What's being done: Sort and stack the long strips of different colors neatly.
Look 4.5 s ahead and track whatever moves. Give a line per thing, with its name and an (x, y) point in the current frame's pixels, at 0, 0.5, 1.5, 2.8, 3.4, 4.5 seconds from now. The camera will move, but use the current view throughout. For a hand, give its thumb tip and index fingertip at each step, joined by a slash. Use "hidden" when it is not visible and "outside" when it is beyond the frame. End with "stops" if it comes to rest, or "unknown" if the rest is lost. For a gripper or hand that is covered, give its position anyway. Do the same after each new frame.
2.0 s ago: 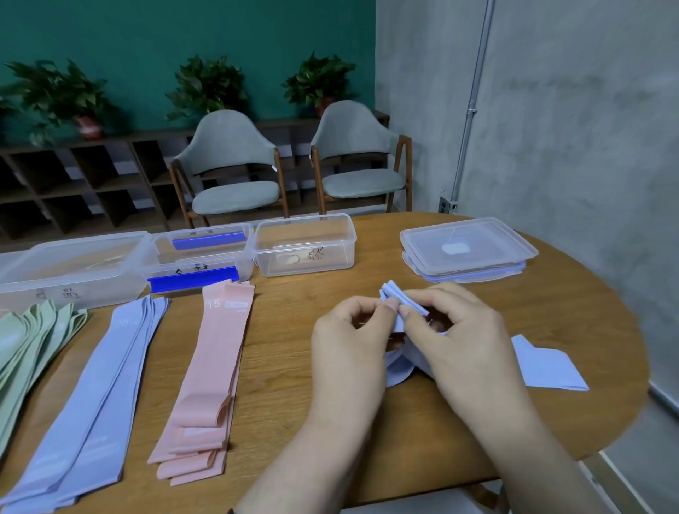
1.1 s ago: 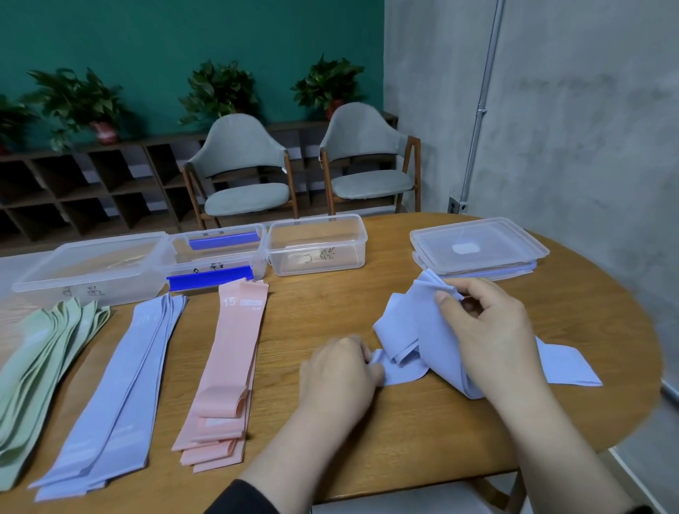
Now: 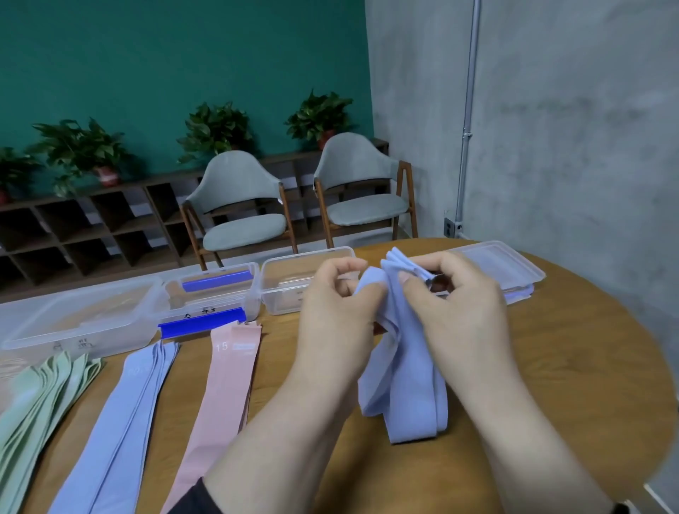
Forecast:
bunch of blue strips: (408, 355) (387, 377) (364, 324) (282, 313) (85, 390) (127, 437)
left hand: (379, 283)/(371, 262) (359, 286)/(373, 298) (352, 241)/(365, 245) (222, 178)/(260, 190) (26, 256)/(71, 262) (210, 393)/(213, 393)
right hand: (408, 279)/(401, 274) (361, 321)/(354, 317) (376, 301)/(377, 313) (269, 347)/(269, 327) (19, 408)/(22, 396) (233, 414)/(240, 386)

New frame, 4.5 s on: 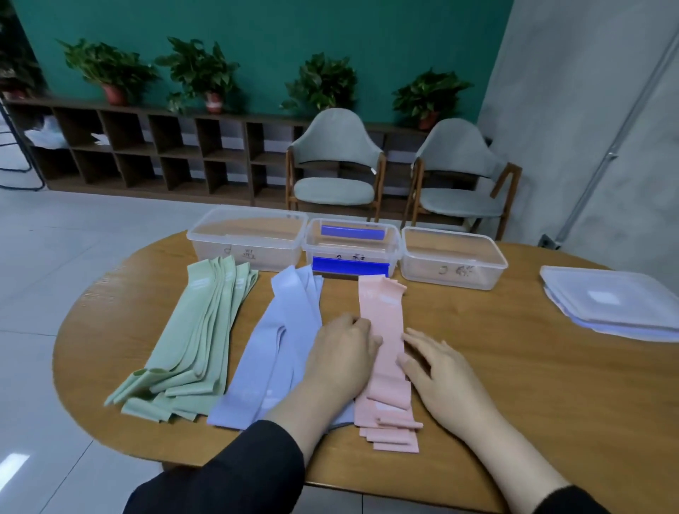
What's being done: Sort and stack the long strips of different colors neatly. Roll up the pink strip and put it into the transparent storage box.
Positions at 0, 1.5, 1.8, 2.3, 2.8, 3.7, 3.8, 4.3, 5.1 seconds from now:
pink strip: (386, 341) (411, 330) (459, 352) (507, 352) (508, 356) (497, 363) (501, 369) (496, 371) (491, 366)
left hand: (377, 331)/(369, 331) (379, 322)/(378, 307) (460, 309)/(458, 302) (494, 362)/(483, 340) (494, 345)/(480, 341) (495, 382)/(502, 375) (498, 398)/(496, 396) (501, 445)/(495, 445) (487, 428)/(487, 430)
right hand: (401, 355)/(399, 333) (469, 281)/(461, 270) (547, 329)/(541, 323) (585, 373)/(573, 371) (565, 385)/(556, 376) (529, 434)/(523, 430) (525, 452)/(520, 440) (520, 448)/(517, 445) (520, 435)/(510, 437)

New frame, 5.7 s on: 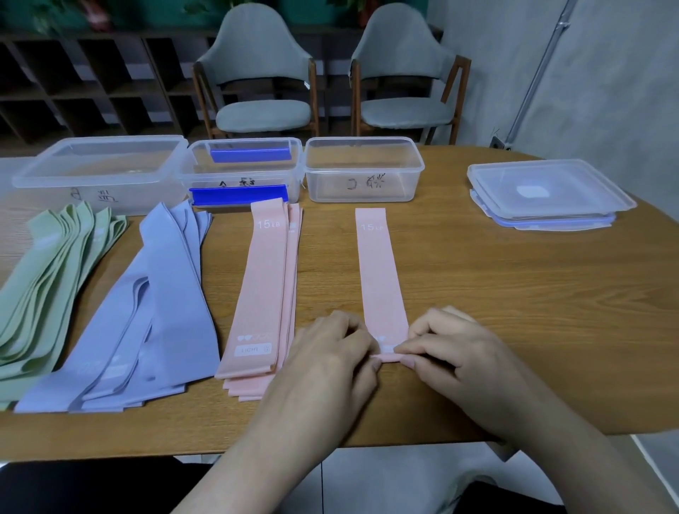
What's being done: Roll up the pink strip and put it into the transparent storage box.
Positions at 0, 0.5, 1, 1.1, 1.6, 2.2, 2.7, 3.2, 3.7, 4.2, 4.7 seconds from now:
pink strip: (381, 288) (380, 284) (379, 286) (378, 285) (379, 289) (379, 290) (380, 292) (381, 295) (381, 297) (383, 301) (384, 304)
left hand: (376, 355)/(373, 356) (377, 356)/(376, 344) (370, 346)/(372, 343) (371, 346)/(373, 339) (374, 345)/(373, 343) (372, 351)/(372, 335) (374, 351)/(374, 336) (372, 349)/(372, 337) (371, 346)/(373, 337) (371, 346)/(373, 338) (372, 348)/(373, 331)
right hand: (405, 355)/(393, 355) (405, 353)/(391, 345) (403, 351)/(394, 346) (404, 352)/(393, 344) stops

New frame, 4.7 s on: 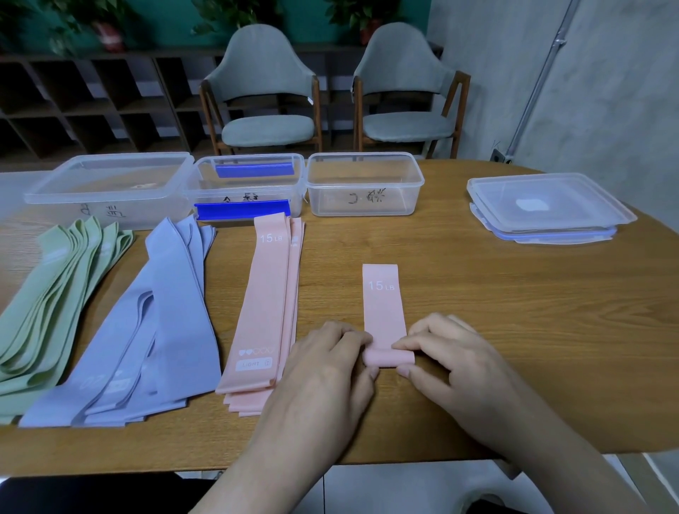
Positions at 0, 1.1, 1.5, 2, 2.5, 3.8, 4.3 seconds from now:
pink strip: (384, 319) (387, 328) (387, 332) (386, 336) (388, 340) (387, 350) (388, 350)

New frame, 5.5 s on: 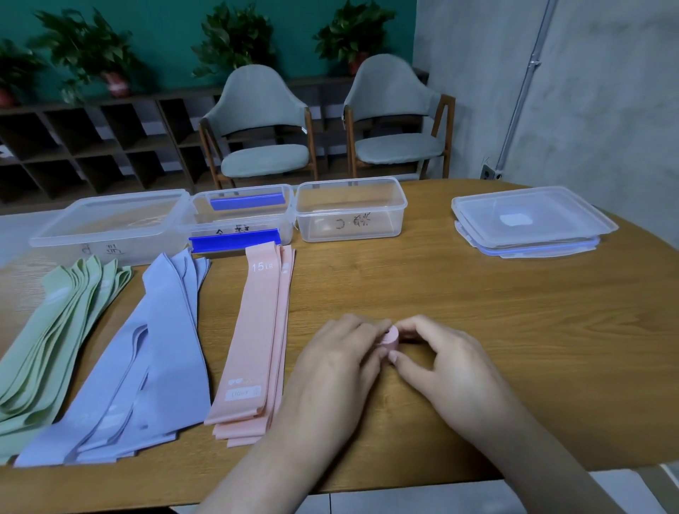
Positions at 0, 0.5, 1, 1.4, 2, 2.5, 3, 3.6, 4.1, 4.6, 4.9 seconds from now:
pink strip: (388, 339) (382, 334) (340, 234) (345, 190) (386, 211) (369, 248) (355, 255) stops
pink strip: (251, 332) (251, 332) (251, 332) (251, 332) (251, 332) (251, 332) (251, 332) (251, 332) (251, 332) (249, 339) (219, 327)
small transparent storage box: (350, 209) (350, 209) (350, 209) (343, 210) (387, 224) (410, 235) stops
left hand: (383, 349)/(388, 323) (377, 327)/(382, 293) (288, 232)/(298, 237) (293, 203)/(294, 193) (335, 228)/(335, 232) (348, 262)/(343, 270) (352, 268)/(350, 262) (345, 259)/(347, 259) (252, 211)/(269, 229) (221, 251)/(226, 238) (236, 222)/(237, 234)
right hand: (388, 355)/(384, 342) (389, 341)/(380, 325) (343, 233)/(339, 230) (348, 188)/(350, 186) (390, 207)/(397, 216) (369, 248)/(383, 244) (364, 262)/(371, 255) (359, 248)/(373, 252) (283, 230)/(278, 232) (264, 247)/(258, 247) (256, 229)/(253, 207)

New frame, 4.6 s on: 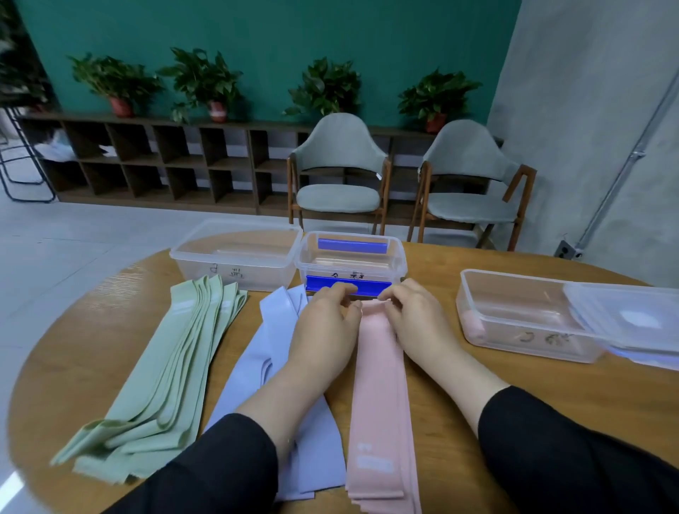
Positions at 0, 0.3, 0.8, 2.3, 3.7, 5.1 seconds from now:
pink strip: (377, 397) (379, 381) (469, 328) (439, 403) (441, 395) (444, 393)
left hand: (356, 301)/(358, 288) (396, 283)/(397, 295) (498, 202)/(502, 220) outside (456, 500)/(450, 492) (453, 482)/(451, 471)
right hand: (387, 301)/(380, 300) (415, 293)/(416, 272) (490, 384)/(479, 378) outside (486, 507)/(477, 501) (486, 500)/(468, 477)

